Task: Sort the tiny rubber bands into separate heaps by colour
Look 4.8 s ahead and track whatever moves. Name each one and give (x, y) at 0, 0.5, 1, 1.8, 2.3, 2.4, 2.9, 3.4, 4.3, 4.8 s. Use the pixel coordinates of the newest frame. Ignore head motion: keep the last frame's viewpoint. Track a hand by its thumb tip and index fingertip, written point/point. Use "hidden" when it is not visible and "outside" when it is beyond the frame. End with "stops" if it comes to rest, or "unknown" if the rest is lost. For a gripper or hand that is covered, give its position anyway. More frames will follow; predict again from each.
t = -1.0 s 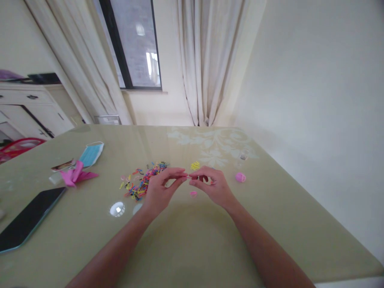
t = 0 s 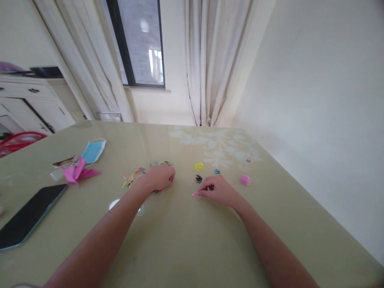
black rubber band: hidden (181, 178) (198, 178) (201, 177) hidden hidden hidden hidden hidden hidden
left hand: (166, 183)/(169, 183) (176, 180)/(182, 181) (196, 178)/(197, 179) (165, 177)/(168, 176) (179, 170)/(177, 170) (184, 164)/(181, 164) (199, 170)/(198, 168) (202, 173)/(200, 171) (168, 168)/(172, 169) (170, 163)/(172, 166)
right hand: (193, 193)/(197, 196) (196, 189)/(198, 193) (199, 179)/(197, 180) (204, 177)/(202, 178) (203, 176)/(200, 177) (202, 175)/(199, 176) (201, 176)/(201, 169) (203, 174)/(200, 173) (203, 170)/(200, 173) (201, 172)/(198, 176)

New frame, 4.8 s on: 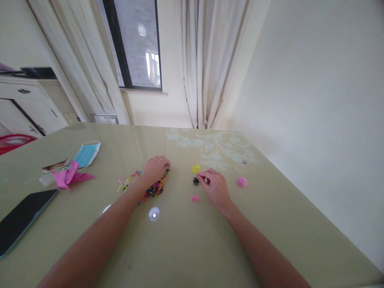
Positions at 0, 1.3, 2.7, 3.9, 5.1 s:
blue rubber band: hidden (202, 170) (212, 168) hidden hidden
left hand: (167, 166)/(169, 169) (202, 170)/(200, 170) (179, 157)/(181, 159) (199, 172)/(201, 174) (173, 165)/(174, 165)
right hand: (198, 175)/(195, 178) (205, 171)/(200, 172) (213, 167)/(210, 167) (203, 174)/(200, 174) (199, 164)/(196, 167)

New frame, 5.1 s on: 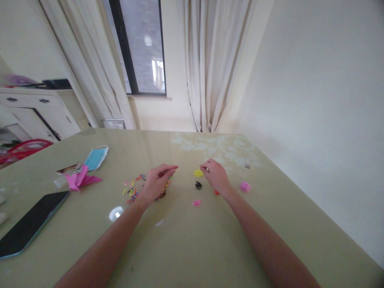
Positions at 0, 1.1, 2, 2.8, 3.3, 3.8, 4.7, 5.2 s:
yellow rubber band: hidden (187, 180) (196, 171) (200, 172) hidden hidden hidden hidden
left hand: (175, 169)/(177, 169) (185, 180)/(186, 180) (177, 175)/(179, 174) (167, 177)/(168, 180) (168, 175)/(168, 175) (160, 179)/(169, 172) (167, 184)/(167, 184) (169, 173)/(169, 176)
right hand: (202, 168)/(199, 171) (190, 182)/(191, 187) (198, 172)/(198, 175) (203, 172)/(200, 176) (199, 179)/(196, 184) (199, 186)/(196, 188) (200, 185)/(197, 186) (205, 179)/(201, 180)

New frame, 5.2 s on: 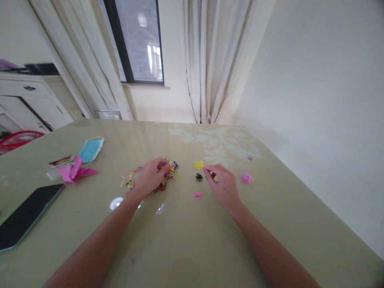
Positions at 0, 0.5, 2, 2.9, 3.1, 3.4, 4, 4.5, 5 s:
coral-pink rubber band: hidden hidden hidden (184, 172) (193, 178) (195, 179) (210, 180) (217, 170) hidden
left hand: (169, 165)/(169, 168) (174, 164)/(172, 162) (169, 176)/(170, 176) (181, 171)/(183, 173) (190, 178)/(192, 179) (191, 179)/(195, 179) (182, 171)/(185, 171) (175, 175)/(174, 177) (181, 167)/(181, 171)
right hand: (207, 171)/(203, 172) (205, 171)/(201, 173) (205, 171)/(205, 172) (197, 176)/(197, 174) (194, 183)/(193, 178) (201, 180)/(196, 179) (215, 172)/(208, 182) (219, 166)/(219, 177) (218, 175)/(221, 184)

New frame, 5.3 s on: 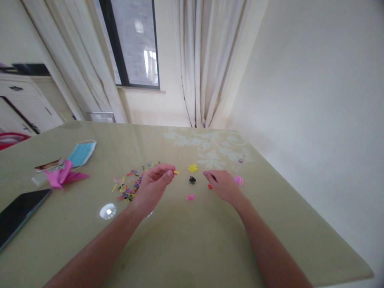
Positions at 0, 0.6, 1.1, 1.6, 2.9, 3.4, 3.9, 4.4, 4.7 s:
yellow rubber band: (177, 172) (189, 185) (206, 176) (194, 167) hidden hidden hidden hidden hidden
yellow rubber band: hidden hidden hidden hidden hidden (182, 180) (183, 181) (182, 181) (194, 174)
left hand: (174, 172)/(174, 170) (186, 185)/(186, 184) (171, 176)/(174, 172) (171, 176)/(173, 177) (176, 176)/(176, 175) (181, 179)/(179, 179) (182, 181)/(182, 180) (182, 181)/(181, 182) (174, 171)/(173, 172)
right hand: (204, 173)/(211, 185) (189, 188)/(189, 186) (204, 177)/(205, 179) (195, 168)/(194, 169) (181, 180)/(182, 171) (187, 181)/(181, 182) (186, 180)/(184, 184) (187, 179)/(184, 187) (196, 168)/(194, 173)

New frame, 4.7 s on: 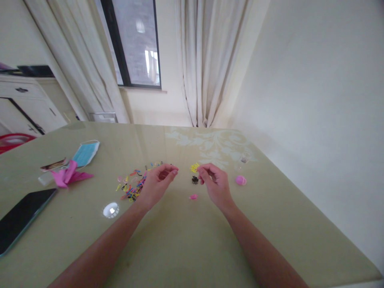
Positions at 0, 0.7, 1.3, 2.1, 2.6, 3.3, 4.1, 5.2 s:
black rubber band: hidden hidden hidden hidden (188, 181) (192, 169) hidden hidden
black rubber band: hidden hidden hidden hidden hidden hidden (176, 174) (185, 183)
left hand: (177, 170)/(176, 172) (168, 177)/(169, 179) (170, 176)/(170, 177) (175, 167)/(176, 167) (183, 179)/(184, 179) (165, 189)/(169, 188) (172, 170)/(173, 171) (179, 177)/(179, 177)
right hand: (199, 168)/(196, 173) (199, 166)/(196, 167) (204, 165)/(201, 166) (197, 170)/(194, 170) (188, 184)/(187, 185) (196, 172)/(193, 173) (196, 172)/(193, 176) (192, 186)/(189, 183)

